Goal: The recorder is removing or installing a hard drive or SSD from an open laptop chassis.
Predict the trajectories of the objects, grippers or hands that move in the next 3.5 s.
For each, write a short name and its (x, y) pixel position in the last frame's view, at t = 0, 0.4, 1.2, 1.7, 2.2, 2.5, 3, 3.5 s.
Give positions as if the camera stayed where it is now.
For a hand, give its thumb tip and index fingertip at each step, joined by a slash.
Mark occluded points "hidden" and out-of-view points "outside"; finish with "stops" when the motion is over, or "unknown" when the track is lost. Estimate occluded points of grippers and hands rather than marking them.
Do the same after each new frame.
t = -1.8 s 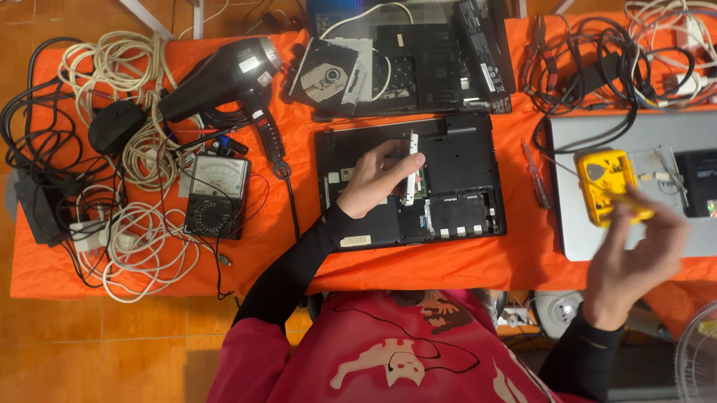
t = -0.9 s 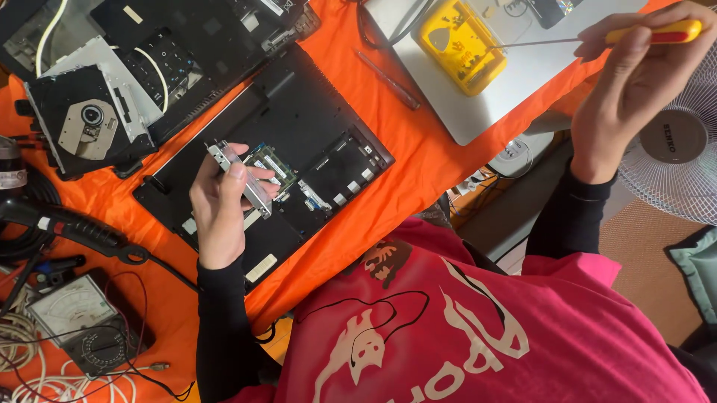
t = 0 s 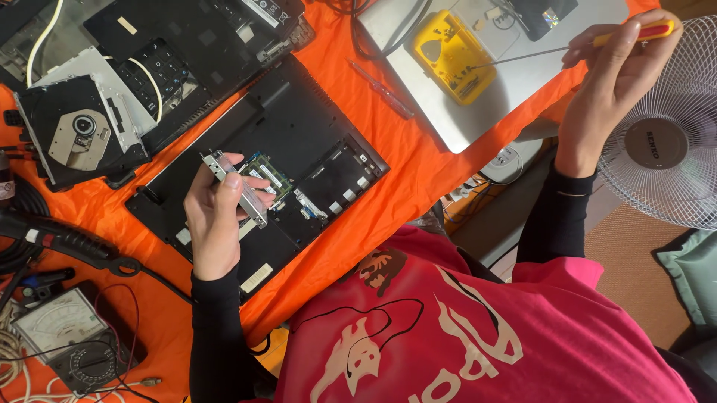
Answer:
right hand: (635, 27)/(621, 35) (629, 25)/(618, 31) (624, 26)/(616, 31) (614, 25)/(613, 34) (621, 18)/(620, 23) stops

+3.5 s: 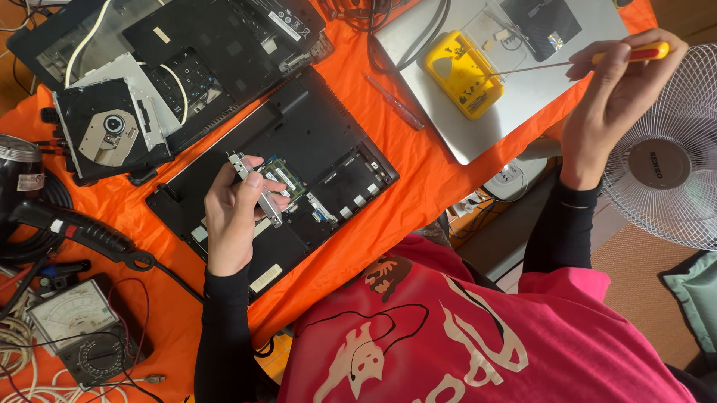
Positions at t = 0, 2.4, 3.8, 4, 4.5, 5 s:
hard drive in metal caddy: (255, 189) (257, 191) (251, 187) (247, 189) (240, 183) (241, 182)
long screwdriver with yellow and red handle: (581, 63) (534, 49) (551, 52) (557, 57) (575, 61) (567, 58)
left hand: (254, 175)/(261, 162) (251, 181)/(260, 169) (245, 176)/(251, 163) (242, 176)/(248, 163) (237, 169)/(245, 156) (240, 168)/(249, 155)
right hand: (619, 43)/(619, 51) (561, 107)/(553, 115) (565, 96)/(554, 107) (581, 86)/(560, 89) (626, 49)/(620, 45) (610, 50)/(613, 45)

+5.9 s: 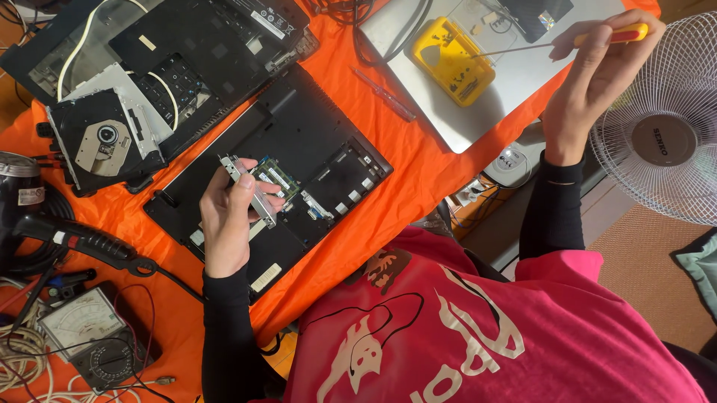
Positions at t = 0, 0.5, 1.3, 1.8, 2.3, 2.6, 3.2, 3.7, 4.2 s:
hard drive in metal caddy: (249, 190) (248, 191) (269, 195) (271, 202) stops
long screwdriver with yellow and red handle: (560, 44) (563, 49) (481, 26) (361, 62) (350, 81) (350, 83) (350, 84) (350, 83) (349, 78)
left hand: (247, 177)/(255, 163) (246, 177)/(255, 164) (260, 186)/(275, 178) (262, 195)/(279, 185) (261, 196)/(278, 188) (260, 195)/(278, 188) (260, 195)/(279, 188) (262, 194)/(281, 190) (266, 195)/(281, 186)
right hand: (602, 29)/(603, 30) (602, 35)/(605, 36) (542, 21)/(521, 4) (405, 30)/(400, 24) (391, 44)/(384, 48) (389, 48)/(385, 50) (391, 46)/(384, 50) (391, 45)/(383, 48) (385, 39)/(376, 40)

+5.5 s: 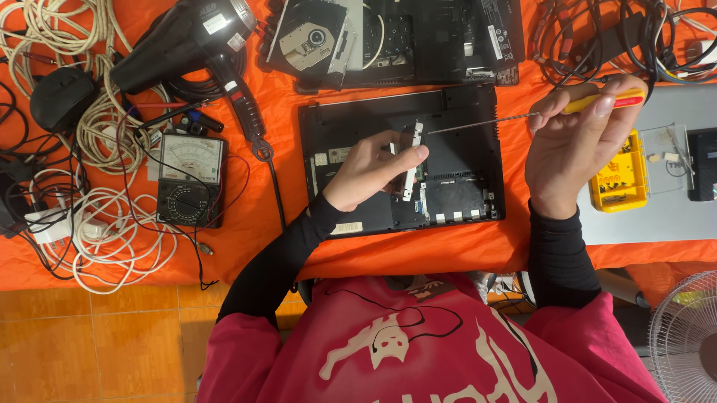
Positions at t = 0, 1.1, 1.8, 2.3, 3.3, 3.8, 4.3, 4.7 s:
hard drive in metal caddy: (411, 161) (407, 159) (397, 156) stops
long screwdriver with yellow and red handle: (542, 113) (469, 116) (464, 147) (471, 150) (470, 151) (466, 154) (476, 146) (484, 141)
left hand: (422, 152)/(417, 155) (418, 153)/(415, 150) (406, 149)/(404, 144) (406, 146)/(400, 147) stops
right hand: (608, 102)/(598, 98) (504, 85)/(499, 59) (474, 127)/(474, 88) (480, 138)/(482, 98) (483, 137)/(482, 99) (481, 143)/(484, 115) (488, 133)/(493, 103) (493, 125)/(503, 88)

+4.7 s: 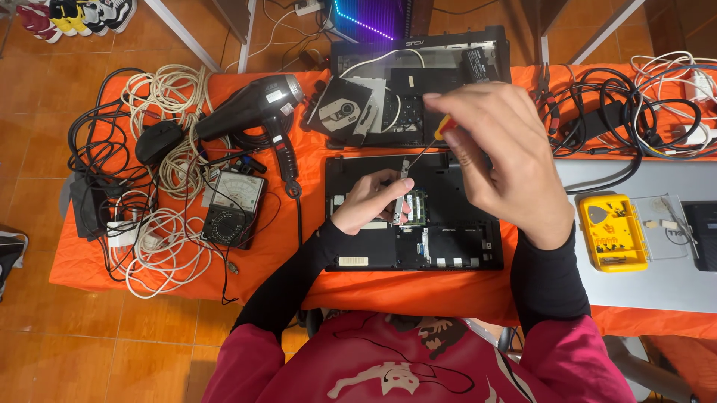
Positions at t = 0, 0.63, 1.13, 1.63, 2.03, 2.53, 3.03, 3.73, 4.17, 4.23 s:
hard drive in metal caddy: (401, 193) (401, 193) (401, 193) (401, 191) (402, 192) (403, 192) (404, 193) (393, 186) (382, 175) (383, 178)
long screwdriver with yellow and red handle: (434, 141) (432, 145) (432, 142) (433, 142) (433, 142) (436, 139) (430, 146) (483, 128) (421, 159) (413, 171)
left hand: (407, 181)/(407, 189) (408, 182)/(407, 190) (408, 183)/(407, 190) (408, 182)/(407, 190) (408, 182)/(407, 191) (409, 183)/(408, 191) (409, 184)/(410, 187) (397, 177)/(400, 176) (373, 163)/(402, 159) (371, 168)/(403, 162)
right hand: (441, 135)/(435, 104) (432, 139)/(436, 116) (434, 136)/(434, 111) (434, 135)/(435, 111) (434, 141)/(445, 112) (441, 130)/(440, 94) (435, 132)/(443, 111) (504, 120)/(525, 98) (390, 203)/(406, 103) (382, 216)/(394, 111)

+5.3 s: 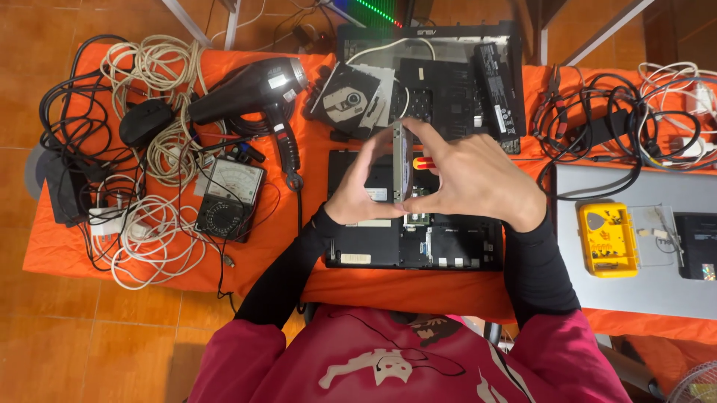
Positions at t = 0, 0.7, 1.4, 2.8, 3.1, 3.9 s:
long screwdriver with yellow and red handle: (425, 163) (427, 159) (424, 161) (519, 144) (620, 191) (396, 395)
left hand: (407, 212)/(392, 130) (403, 210)/(382, 126) (403, 205)/(386, 125) (410, 188)/(375, 124) stops
right hand: (404, 209)/(408, 119) (410, 210)/(403, 119) (410, 206)/(406, 119) (495, 154)/(503, 118) (602, 187)/(633, 160) (374, 398)/(375, 388)

